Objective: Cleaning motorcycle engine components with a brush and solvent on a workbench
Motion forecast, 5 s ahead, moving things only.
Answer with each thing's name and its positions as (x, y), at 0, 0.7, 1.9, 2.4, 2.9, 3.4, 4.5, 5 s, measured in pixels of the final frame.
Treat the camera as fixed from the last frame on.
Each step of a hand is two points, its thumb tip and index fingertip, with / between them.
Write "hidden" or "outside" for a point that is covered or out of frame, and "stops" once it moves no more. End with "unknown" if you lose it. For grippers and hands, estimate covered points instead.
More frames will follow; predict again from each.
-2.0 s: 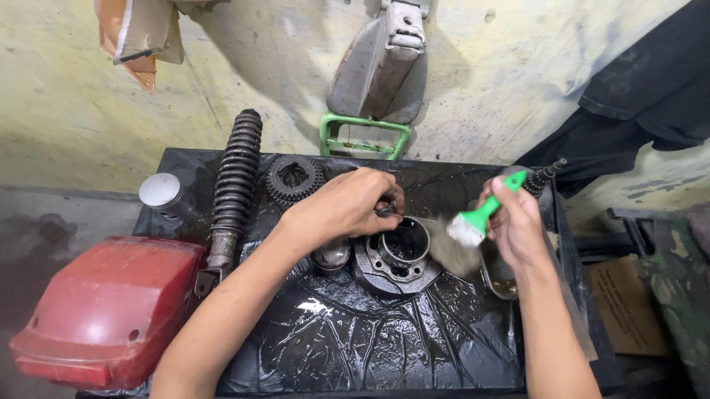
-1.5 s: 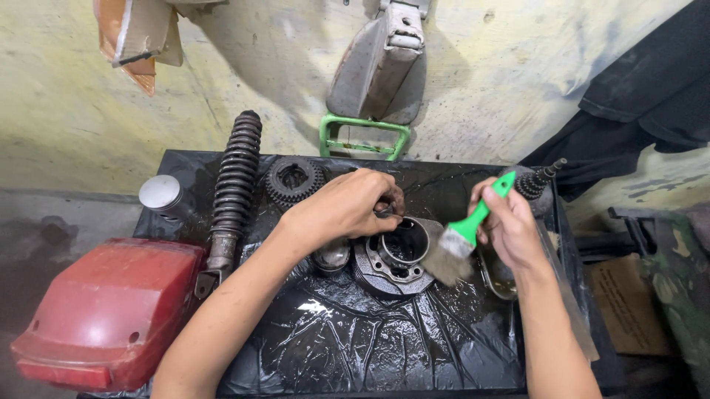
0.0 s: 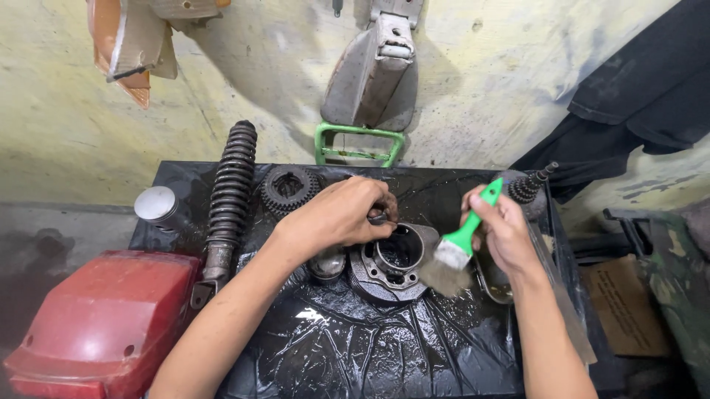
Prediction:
green-handled paintbrush: (461, 238) (466, 241) (472, 215) (468, 221) (475, 217) (463, 238) (467, 218) (483, 210)
left hand: (394, 230)/(388, 219) (383, 227)/(378, 213) (390, 276)/(394, 219) stops
right hand: (475, 197)/(468, 202) (477, 197)/(471, 206) (503, 180)/(495, 188) (495, 183)/(487, 192) (504, 180)/(495, 188) (478, 192)/(471, 200) (489, 183)/(484, 191) (520, 176)/(506, 183)

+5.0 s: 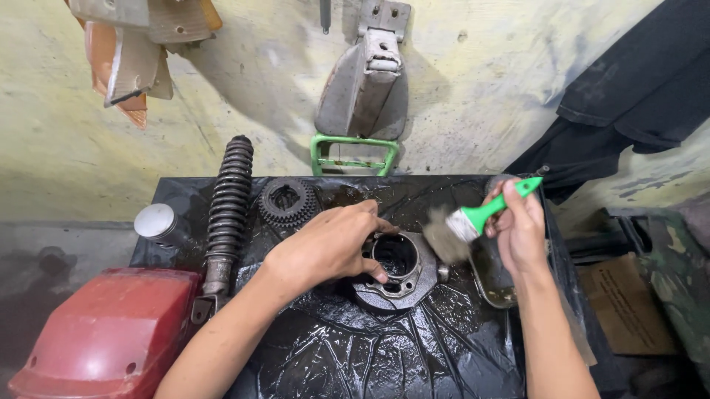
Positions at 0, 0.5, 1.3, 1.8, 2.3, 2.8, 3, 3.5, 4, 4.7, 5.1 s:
green-handled paintbrush: (477, 216) (462, 217) (456, 207) (460, 215) (461, 216) (465, 224) (464, 209) (459, 248) (456, 251) (470, 219) (466, 230)
right hand: (511, 182)/(499, 189) (495, 186)/(483, 192) (491, 188)/(478, 193) (493, 188)/(480, 196) (493, 188)/(480, 196) (494, 191)/(484, 198) (496, 188)/(484, 195) (472, 209)/(468, 216) (465, 215)/(463, 223) (488, 192)/(485, 199) (483, 196)/(480, 204)

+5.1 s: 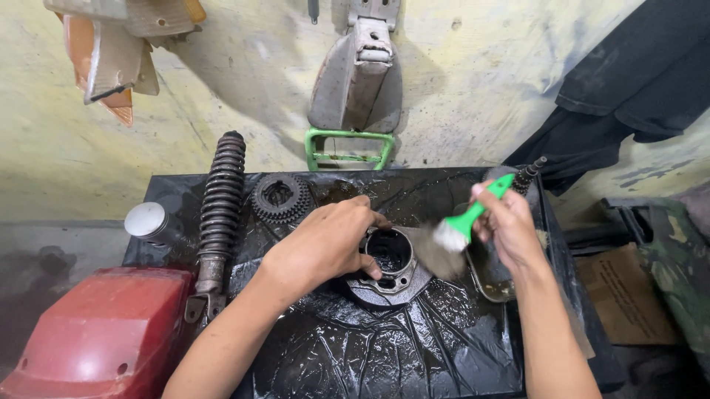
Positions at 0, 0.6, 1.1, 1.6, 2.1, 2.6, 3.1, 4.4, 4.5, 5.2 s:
green-handled paintbrush: (461, 224) (458, 217) (448, 245) (459, 231) (465, 216) (466, 225) (448, 208) (467, 194) (473, 211) (461, 200)
right hand: (478, 189)/(475, 197) (479, 186)/(475, 194) (451, 204)/(453, 212) (468, 194)/(469, 202) (485, 183)/(484, 192) (479, 186)/(478, 197) (478, 185)/(469, 193) (507, 174)/(489, 182) (509, 175)/(490, 187) (500, 180)/(480, 187)

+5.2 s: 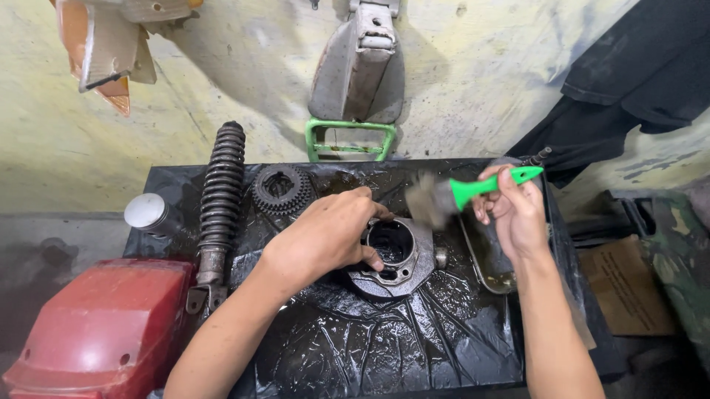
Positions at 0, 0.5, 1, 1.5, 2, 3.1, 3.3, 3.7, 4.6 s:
green-handled paintbrush: (464, 192) (461, 209) (461, 198) (448, 243) (455, 231) (447, 241) (462, 215) (447, 239) (446, 262)
right hand: (504, 171)/(483, 178) (498, 178)/(483, 186) (498, 177)/(482, 183) (455, 209)/(454, 219) (464, 198)/(462, 208) (451, 205)/(450, 215) (477, 184)/(474, 191) (455, 204)/(452, 209) (461, 226)/(458, 232)

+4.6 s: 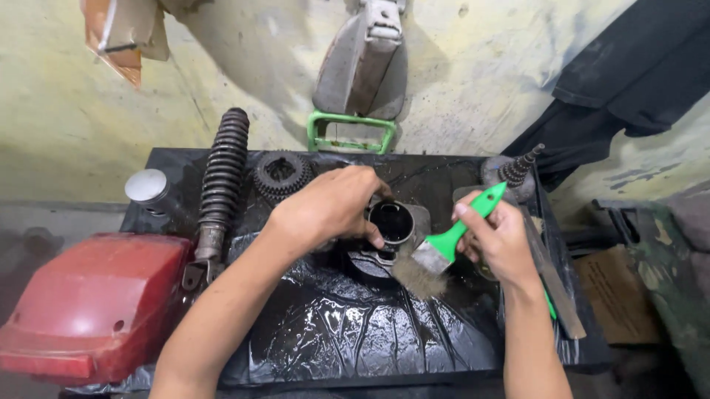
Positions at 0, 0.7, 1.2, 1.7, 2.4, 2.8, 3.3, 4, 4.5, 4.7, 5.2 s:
green-handled paintbrush: (444, 244) (455, 225) (447, 211) (447, 231) (454, 233) (456, 232) (455, 233) (457, 232) (461, 228) (460, 228) (464, 222)
right hand: (460, 208)/(456, 216) (469, 186)/(466, 198) (453, 167)/(450, 180) (461, 213)/(454, 209) (471, 219)/(472, 211) (469, 211)/(471, 209) (465, 213)/(465, 211) (468, 213)/(467, 210) (471, 207)/(471, 206) (470, 208)/(471, 206) (477, 201)/(479, 200)

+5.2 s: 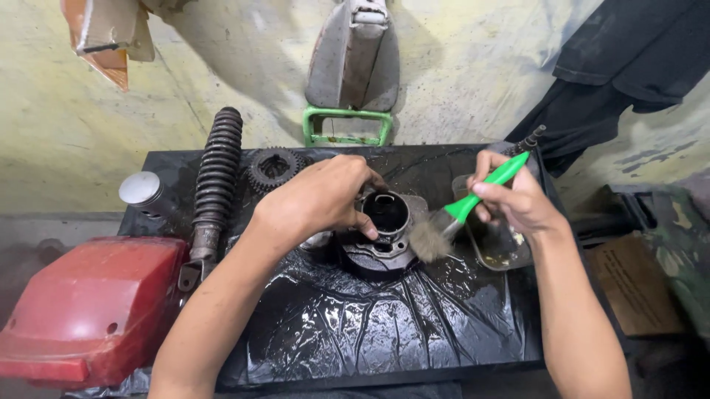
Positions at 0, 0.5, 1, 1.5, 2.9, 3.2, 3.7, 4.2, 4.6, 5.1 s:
green-handled paintbrush: (460, 208) (458, 214) (459, 204) (448, 220) (453, 208) (456, 207) (453, 214) (453, 217) (459, 210) (467, 193)
small metal piston: (315, 242) (315, 242) (315, 242) (315, 242) (315, 242) (317, 234) (298, 226) (291, 224) (285, 223) (285, 223)
left hand: (375, 241)/(377, 190) (377, 243)/(380, 194) (373, 240)/(373, 191) (376, 242)/(378, 192) (359, 208)/(355, 191) (311, 266)/(307, 213) (321, 249)/(310, 199) (385, 242)/(399, 194) (388, 246)/(387, 189) (394, 245)/(381, 192)
right hand: (473, 185)/(476, 185) (470, 193)/(472, 190) (470, 181)/(473, 180) (456, 199)/(456, 197) (461, 186)/(463, 188) (465, 184)/(468, 187) (461, 193)/(464, 192) (460, 199)/(463, 196) (469, 191)/(469, 187) (481, 175)/(484, 174)

